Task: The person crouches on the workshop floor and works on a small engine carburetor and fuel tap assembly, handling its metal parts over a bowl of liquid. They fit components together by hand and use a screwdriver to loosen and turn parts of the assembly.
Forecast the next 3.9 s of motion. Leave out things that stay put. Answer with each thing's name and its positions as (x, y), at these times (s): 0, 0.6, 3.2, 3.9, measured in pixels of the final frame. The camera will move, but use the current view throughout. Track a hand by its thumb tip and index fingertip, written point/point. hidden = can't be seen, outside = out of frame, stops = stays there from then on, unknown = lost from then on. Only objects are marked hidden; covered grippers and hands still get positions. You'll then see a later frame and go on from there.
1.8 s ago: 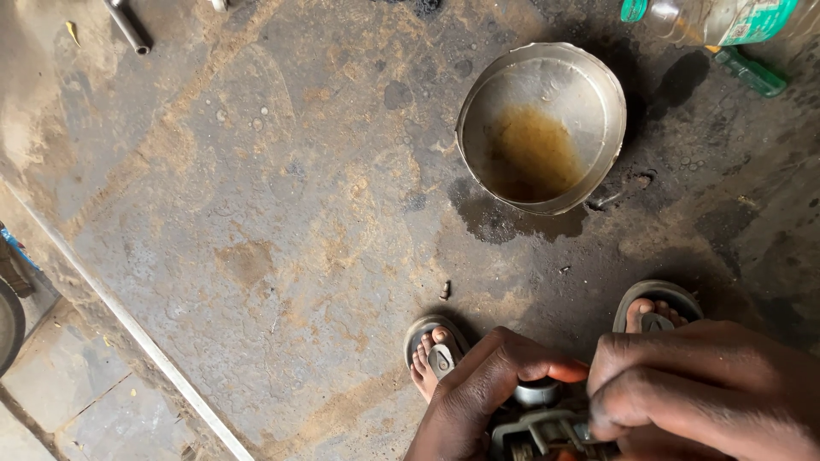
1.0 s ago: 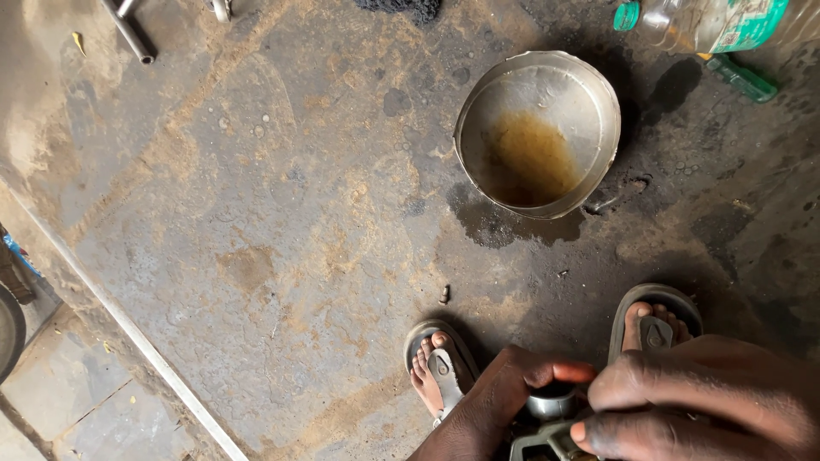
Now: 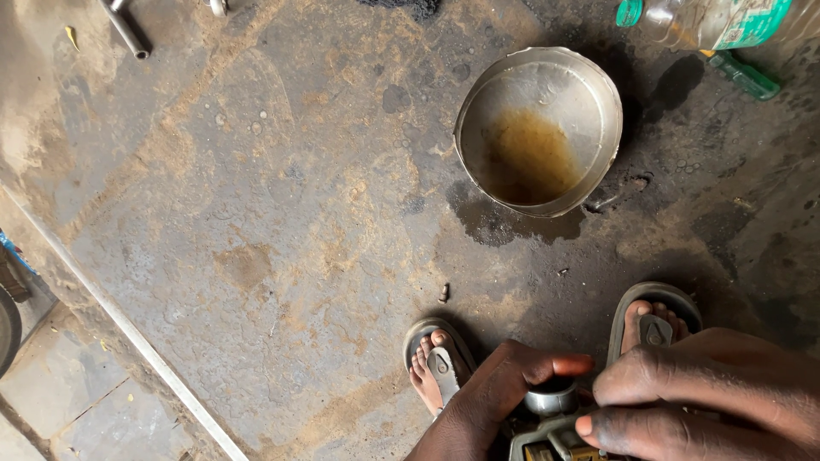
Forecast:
left hand: (577, 431)/(579, 362) (569, 424)/(587, 383) (569, 433)/(568, 402) (587, 437)/(577, 383)
right hand: outside/(589, 430) (624, 458)/(595, 433) outside outside/(637, 444)

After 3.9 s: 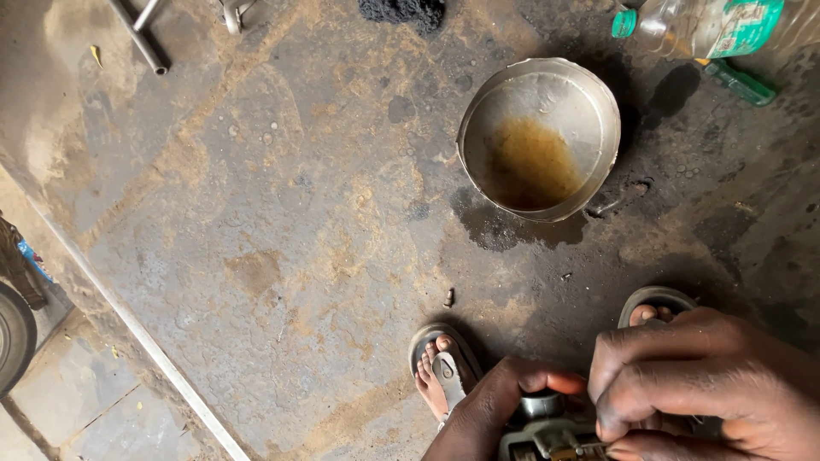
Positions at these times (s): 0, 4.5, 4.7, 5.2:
metal carburetor body with yellow floats: (553, 441) (558, 410) (566, 400) (570, 385)
left hand: (580, 440)/(572, 388) (503, 333)/(533, 300) (498, 326)/(548, 313) (615, 413)/(555, 314)
right hand: outside/(627, 447) (618, 459)/(540, 332) (621, 444)/(545, 322) (622, 385)/(550, 296)

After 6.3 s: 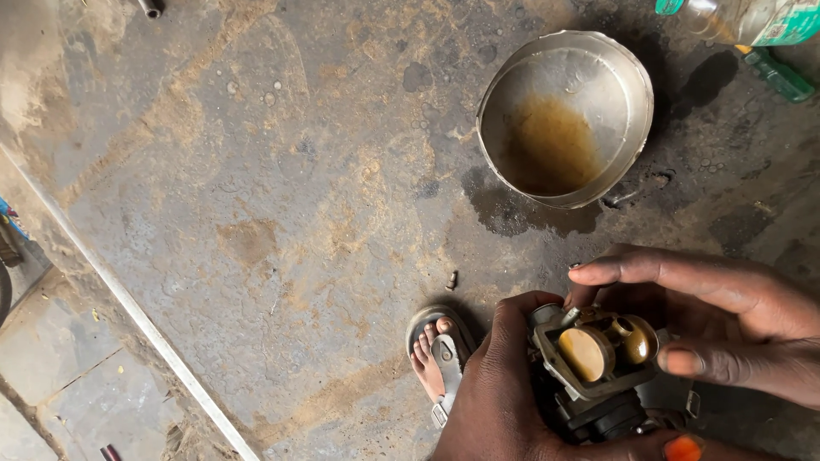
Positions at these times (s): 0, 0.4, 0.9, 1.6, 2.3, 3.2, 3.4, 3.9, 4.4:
metal carburetor body with yellow floats: (597, 365) (593, 365) (594, 367) (595, 366) (597, 365) (635, 416) (653, 428) (671, 433) (659, 432)
left hand: (693, 438)/(568, 302) (689, 435)/(570, 299) (693, 440)/(564, 300) (690, 429)/(575, 303) (687, 423)/(570, 302) (617, 377)/(588, 312) (636, 389)/(609, 332) (660, 388)/(623, 344) (644, 392)/(626, 343)
right hand: (656, 350)/(583, 278) (656, 355)/(590, 281) (655, 353)/(588, 280) (648, 364)/(584, 279) (650, 357)/(585, 277) (696, 416)/(623, 312) outside/(655, 349) (759, 450)/(665, 370) (711, 421)/(669, 389)

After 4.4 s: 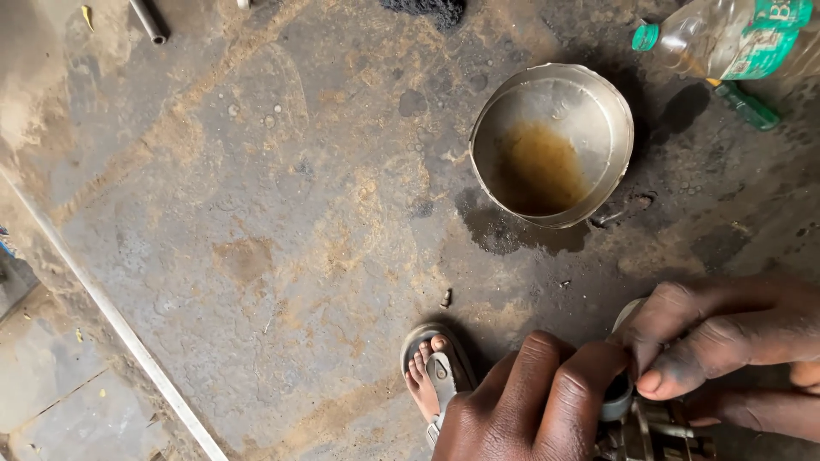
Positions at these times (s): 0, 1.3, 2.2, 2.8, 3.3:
metal carburetor body with yellow floats: (637, 433) (628, 430) (626, 431) (561, 396) (563, 383)
left hand: (621, 394)/(604, 348) (597, 385)/(593, 334) (609, 400)/(593, 341) (590, 433)/(545, 310) (599, 424)/(540, 301)
right hand: (687, 424)/(645, 392) (674, 420)/(634, 383) (696, 446)/(647, 389) (631, 408)/(573, 311) (637, 377)/(567, 279)

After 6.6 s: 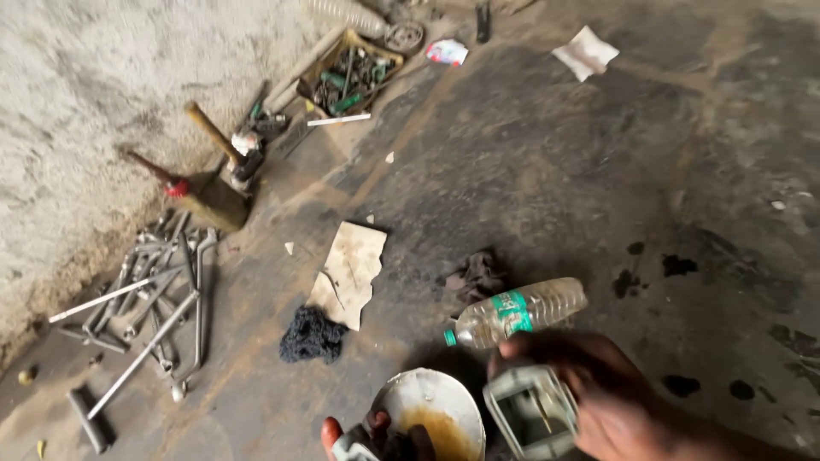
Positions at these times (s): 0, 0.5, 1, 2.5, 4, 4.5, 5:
grey metal carburetor float bowl cover: (532, 412) outside outside outside hidden outside outside
right hand: (569, 379)/(511, 348) outside outside/(667, 444) outside unknown

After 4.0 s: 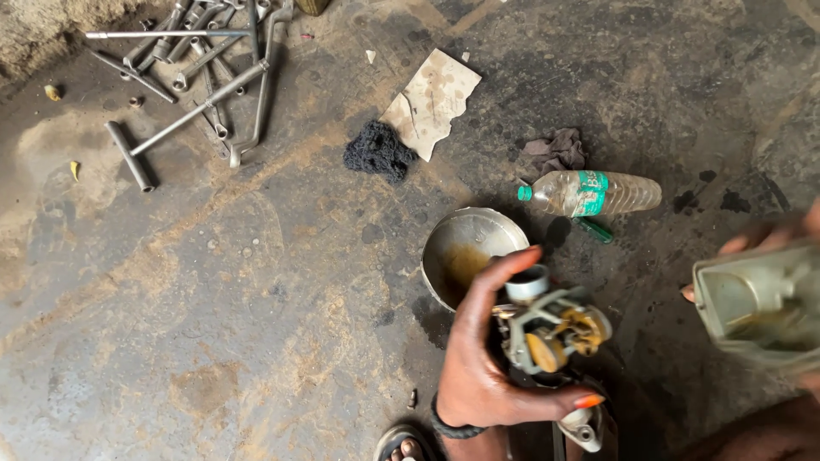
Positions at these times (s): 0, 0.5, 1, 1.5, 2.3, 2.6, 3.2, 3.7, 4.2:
metal carburetor body with yellow floats: (553, 333) (530, 324) (530, 325) (534, 322) (570, 328) (581, 335) (582, 345) (577, 349) (573, 350)
grey metal carburetor float bowl cover: hidden (761, 359) (696, 386) (710, 360) (639, 361) (652, 359) (618, 354) (600, 361) (591, 360)
left hand: (588, 405)/(538, 257) (560, 388)/(503, 245) (560, 393)/(507, 244) (562, 388)/(513, 243) (596, 396)/(554, 255) (612, 401)/(570, 261) (629, 422)/(589, 281) (624, 446)/(592, 300) (602, 437)/(587, 301)

